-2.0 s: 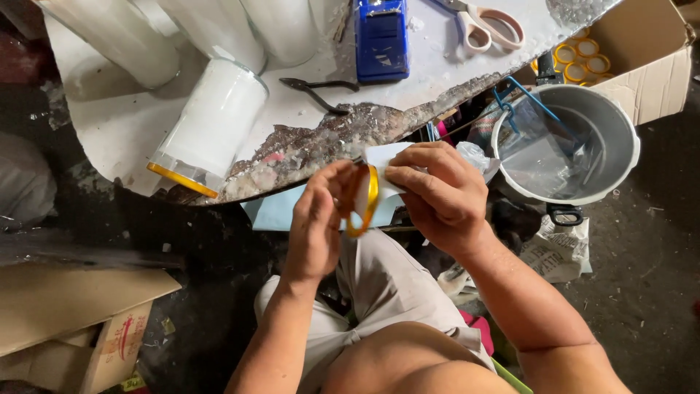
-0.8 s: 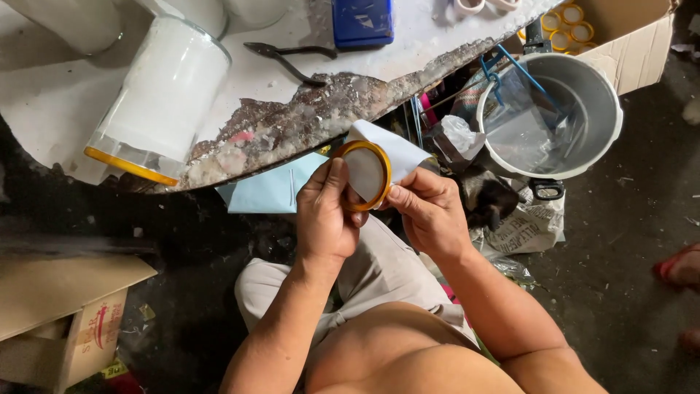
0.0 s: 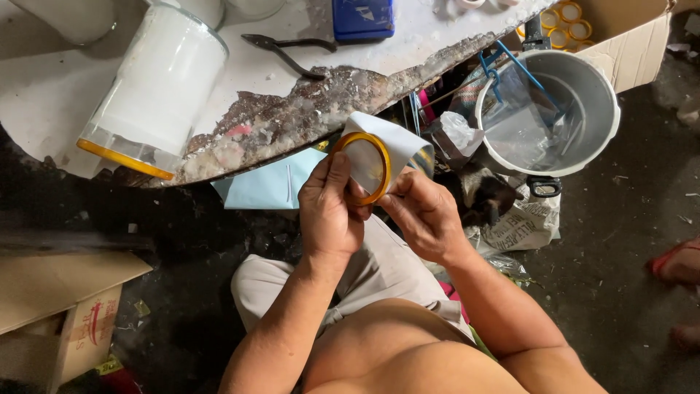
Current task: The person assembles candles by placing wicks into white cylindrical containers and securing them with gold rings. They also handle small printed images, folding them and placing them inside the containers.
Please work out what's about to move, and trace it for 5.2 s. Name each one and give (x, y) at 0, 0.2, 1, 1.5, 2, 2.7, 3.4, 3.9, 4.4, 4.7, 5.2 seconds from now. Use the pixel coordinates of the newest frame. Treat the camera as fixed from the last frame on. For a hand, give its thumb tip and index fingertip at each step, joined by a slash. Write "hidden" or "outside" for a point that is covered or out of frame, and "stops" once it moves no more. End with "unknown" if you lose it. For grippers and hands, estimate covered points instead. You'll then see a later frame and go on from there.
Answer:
gold tape ring: (360, 169) (367, 170) (372, 182) (387, 201) (398, 215) (391, 223) (390, 219) (375, 207) (374, 208) (362, 192) (360, 191)
strip of printed religious images: (388, 146) (392, 147) (399, 157) (462, 177) (419, 191) (419, 241) (410, 238) (424, 233) (418, 225) (395, 203) (373, 192)
left hand: (342, 153)/(352, 158) (345, 153)/(354, 161) (356, 174)/(339, 160) (377, 194)/(367, 190) (401, 207)/(392, 210) (394, 212)/(392, 219) (382, 209)/(390, 217) (378, 204)/(371, 202) (377, 208)/(373, 203) (380, 204)/(341, 153) (374, 199)/(346, 156)
right hand: (378, 193)/(380, 199) (388, 195)/(394, 199) (397, 211)/(393, 212) (459, 260)/(467, 258) (420, 205)/(418, 204) (403, 202)/(404, 218) (398, 200)/(402, 216) (403, 206)/(399, 201) (400, 206)/(390, 201) (386, 198)/(385, 195) (388, 197)/(384, 200)

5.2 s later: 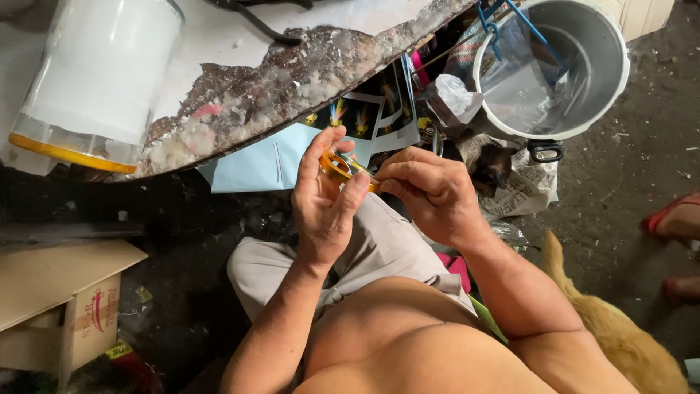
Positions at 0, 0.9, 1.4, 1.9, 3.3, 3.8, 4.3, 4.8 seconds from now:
gold tape ring: (349, 173) (347, 168) (340, 171) (331, 169) (362, 190) stops
strip of printed religious images: (363, 173) (359, 161) (354, 166) (361, 170) (381, 160) (390, 189) stops
left hand: (365, 180)/(331, 134) (376, 205)/(320, 121) (374, 196)/(325, 129) (370, 198)/(316, 129) (385, 215)/(368, 166) (391, 220)/(361, 162) (386, 220)/(366, 165) (385, 223)/(360, 164)
right hand: (379, 177)/(375, 181) (377, 174)/(376, 176) (371, 176)/(369, 180) (367, 209)/(374, 172) (367, 178)/(370, 175) (374, 169)/(383, 179) (370, 174)/(376, 174) (375, 163)/(381, 174)

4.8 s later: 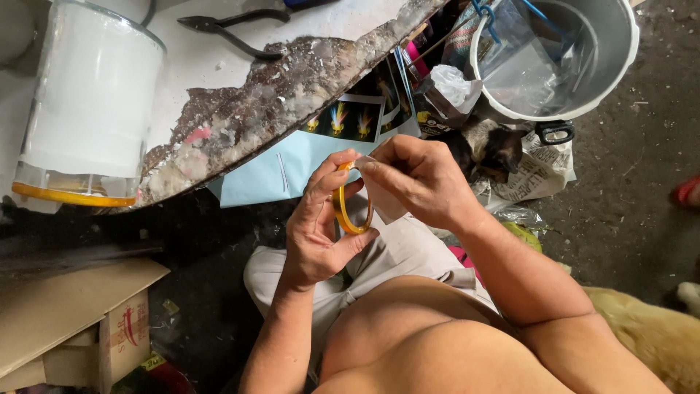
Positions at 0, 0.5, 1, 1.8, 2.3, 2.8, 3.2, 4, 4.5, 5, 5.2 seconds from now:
gold tape ring: (352, 198) (348, 197) (320, 198) (317, 184) (326, 183) (334, 188) (337, 196) (322, 202) (310, 189) (312, 200) (312, 199)
strip of printed religious images: (384, 193) (383, 185) (363, 206) (358, 201) (352, 185) (356, 193) (364, 202) (369, 231) (342, 205) stops
left hand: (384, 229)/(350, 173) (382, 223)/(339, 172) (354, 245)/(296, 162) (352, 214)/(299, 150) (343, 198)/(306, 151) (336, 196)/(322, 150) (325, 205)/(340, 157) (331, 236)/(317, 156) (308, 185)/(306, 164) (304, 190)/(307, 173) (319, 198)/(309, 170)
right hand: (369, 168)/(376, 178) (375, 164)/(381, 172) (372, 160)/(361, 154) (359, 241)/(366, 180) (365, 192)/(364, 189) (368, 193)/(366, 195) (375, 189)/(371, 188) (361, 186)/(352, 162) (343, 181)/(337, 170) (340, 184)/(340, 182) (342, 184)/(344, 184)

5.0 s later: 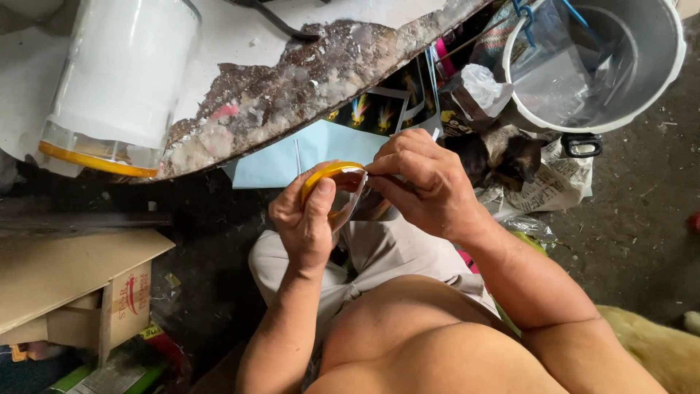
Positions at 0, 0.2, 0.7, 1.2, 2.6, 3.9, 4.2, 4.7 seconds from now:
gold tape ring: (332, 189) (335, 189) (339, 190) (338, 187) (360, 183) (364, 175) (362, 175) (367, 171)
strip of printed religious images: (366, 200) (363, 197) (366, 201) (368, 198) (402, 121) (395, 115) (401, 115) (409, 117)
left hand: (326, 178)/(330, 162) (342, 189)/(334, 159) (350, 181)/(351, 170) (346, 176)/(343, 164) (369, 185)/(365, 178) (374, 192)/(357, 167) (368, 191)/(353, 166) (375, 189)/(369, 168)
right hand: (366, 177)/(366, 174) (368, 176)/(370, 177) (370, 174)/(370, 180) (370, 163)/(370, 159) (372, 167)/(378, 183) (367, 168)/(373, 177) (369, 171)/(371, 176) (376, 157)/(378, 175)

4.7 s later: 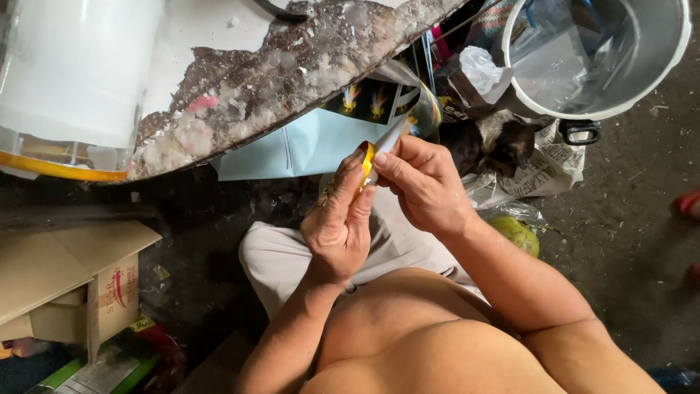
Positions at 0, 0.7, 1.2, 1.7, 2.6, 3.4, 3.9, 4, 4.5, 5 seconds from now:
gold tape ring: (362, 170) (352, 168) (357, 160) (351, 161) (352, 162) (357, 163) (339, 173) (336, 176) (345, 183) (344, 175)
strip of printed religious images: (407, 109) (405, 101) (406, 111) (455, 101) (410, 131) (406, 132) (396, 132) (380, 144) (420, 137) (405, 133)
left hand: (371, 188)/(364, 167) (357, 179)/(340, 155) (369, 179)/(363, 160) (349, 178)/(346, 158) (352, 176)/(348, 157) (361, 176)/(355, 156) (324, 163)/(321, 148) (310, 154)/(309, 141) (318, 157)/(320, 142) (338, 192)/(316, 142)
right hand: (371, 153)/(373, 172) (374, 153)/(378, 172) (388, 146)/(377, 163) (375, 154)/(370, 171) (363, 147)/(361, 167) (368, 169)/(370, 171) (369, 171)/(371, 156) (384, 159)/(385, 140) (377, 180)/(367, 179) (373, 170)/(367, 168)

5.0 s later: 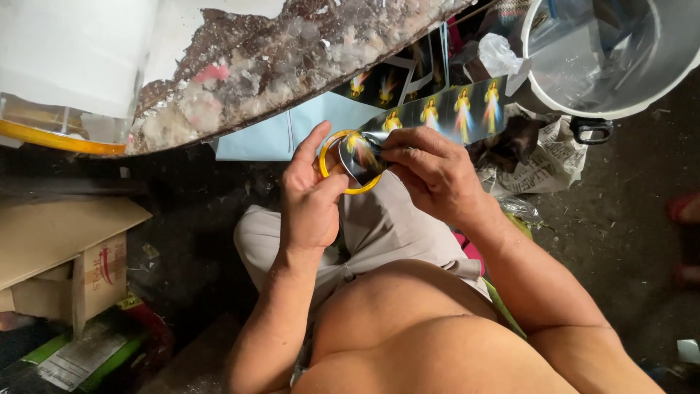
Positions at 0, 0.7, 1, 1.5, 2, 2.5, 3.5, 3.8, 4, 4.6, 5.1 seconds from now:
gold tape ring: (351, 162) (350, 164) (346, 160) (350, 158) (351, 158) (343, 163) (360, 186) (366, 185) (364, 185) (367, 180) (364, 179)
strip of printed religious images: (424, 120) (418, 127) (407, 133) (389, 141) (384, 162) (393, 160) (391, 185) (395, 184) (394, 182) (396, 183) (399, 195)
left hand: (344, 180)/(323, 125) (342, 174)/(331, 126) (339, 164)/(325, 124) (354, 173)/(324, 126) (343, 167)/(324, 121) (336, 165)/(318, 122) (366, 182)/(353, 174) (372, 186)/(364, 185) (370, 181)/(361, 179) (371, 171)/(369, 159) (366, 159)/(365, 145)
right hand: (387, 158)/(381, 156) (388, 155)/(374, 156) (385, 157)/(374, 155) (393, 146)/(393, 149) (373, 182)/(384, 149) (414, 153)/(414, 161) (388, 178)/(385, 172) (389, 181)/(389, 178) (391, 180)/(389, 176) (401, 176)/(395, 174) (413, 182)/(401, 183)

